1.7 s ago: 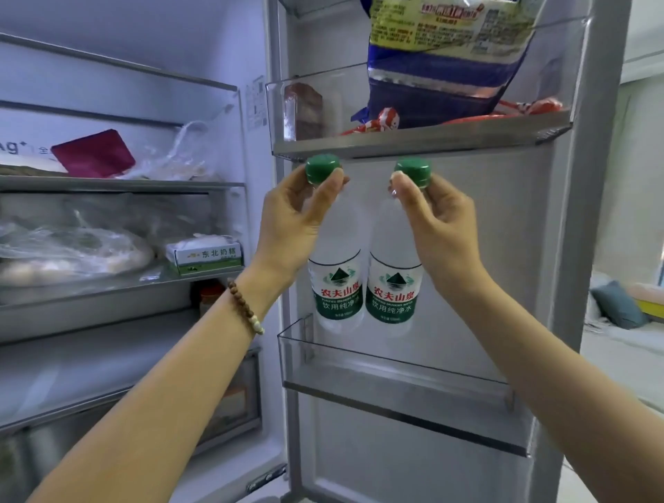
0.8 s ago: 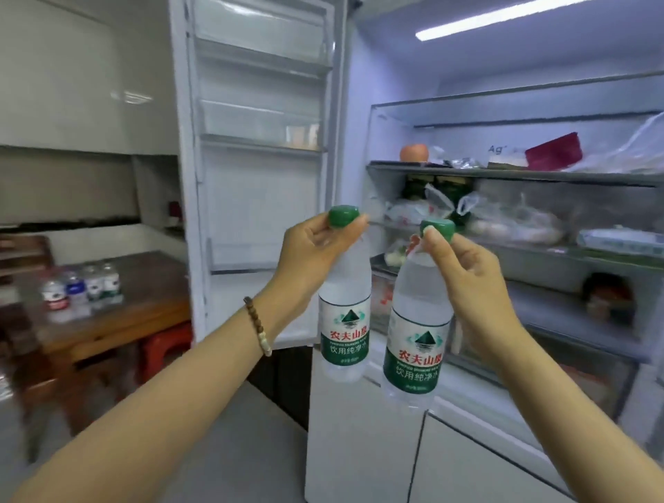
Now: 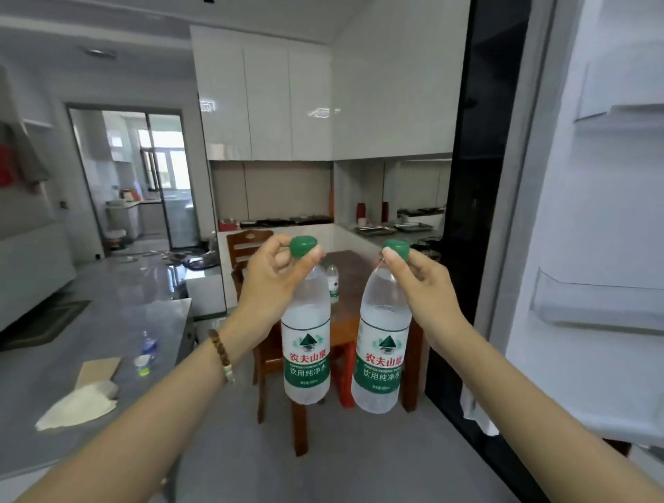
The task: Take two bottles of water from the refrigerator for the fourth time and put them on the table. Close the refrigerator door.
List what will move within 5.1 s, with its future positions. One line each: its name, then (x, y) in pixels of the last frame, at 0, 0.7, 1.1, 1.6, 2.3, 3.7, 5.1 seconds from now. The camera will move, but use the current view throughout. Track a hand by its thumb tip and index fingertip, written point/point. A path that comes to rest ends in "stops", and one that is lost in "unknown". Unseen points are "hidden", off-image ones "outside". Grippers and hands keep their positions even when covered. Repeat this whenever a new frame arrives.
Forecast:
green-capped water bottle: (306, 325) (307, 249) (311, 245) (325, 258) (327, 271) (322, 273) hidden
green-capped water bottle: (382, 332) (335, 242) (327, 244) (336, 257) (337, 267) (333, 270) hidden
white left refrigerator door: (589, 223) hidden hidden hidden hidden hidden (580, 197)
left hand: (322, 251)/(315, 241) (315, 232)/(314, 227) (322, 240)/(320, 236) (330, 256)/(326, 254) (329, 271)/(324, 267) (340, 243)/(339, 240) (487, 202)/(522, 194)
right hand: (385, 252)/(376, 248) (338, 227)/(337, 225) (335, 240)/(334, 236) (338, 258)/(339, 257) (333, 269)/(333, 268) (364, 253)/(370, 249) (490, 250)/(534, 205)

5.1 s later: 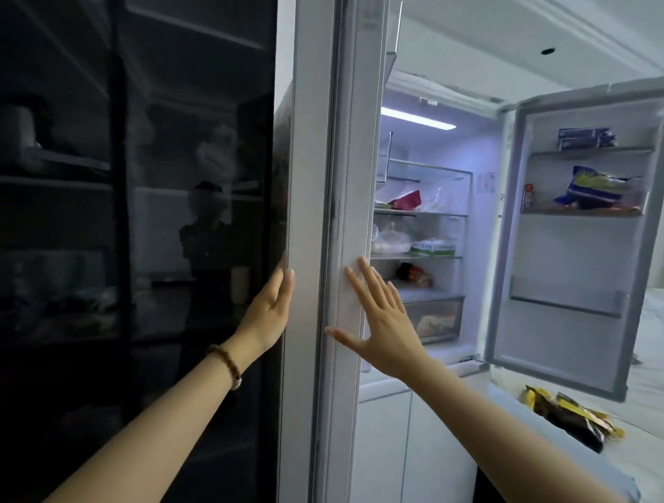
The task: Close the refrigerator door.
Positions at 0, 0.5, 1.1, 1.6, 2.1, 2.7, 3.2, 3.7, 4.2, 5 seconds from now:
white left refrigerator door: (332, 249) (408, 235) (393, 225) (386, 228) (385, 226) (483, 242) stops
white right refrigerator door: (576, 241) (576, 241) (576, 241) (576, 241) (576, 241) (576, 241) (576, 241) (595, 241) (594, 248) (496, 231)
left hand: (293, 269)/(287, 251) (401, 278)/(400, 249) (425, 261)/(417, 238) (411, 256)/(403, 237) (399, 254)/(394, 236) (476, 277)/(454, 265) (609, 284)/(588, 270) (653, 287)/(618, 279) (648, 280)/(604, 258) (484, 261)/(478, 241)
right hand: (328, 330)/(348, 265) (417, 287)/(453, 246) (444, 259)/(465, 242) (422, 253)/(435, 237) (411, 252)/(422, 237) (498, 272)/(496, 255) (657, 281)/(661, 262) (657, 278)/(644, 271) (655, 286)/(631, 280) (480, 281)/(479, 262)

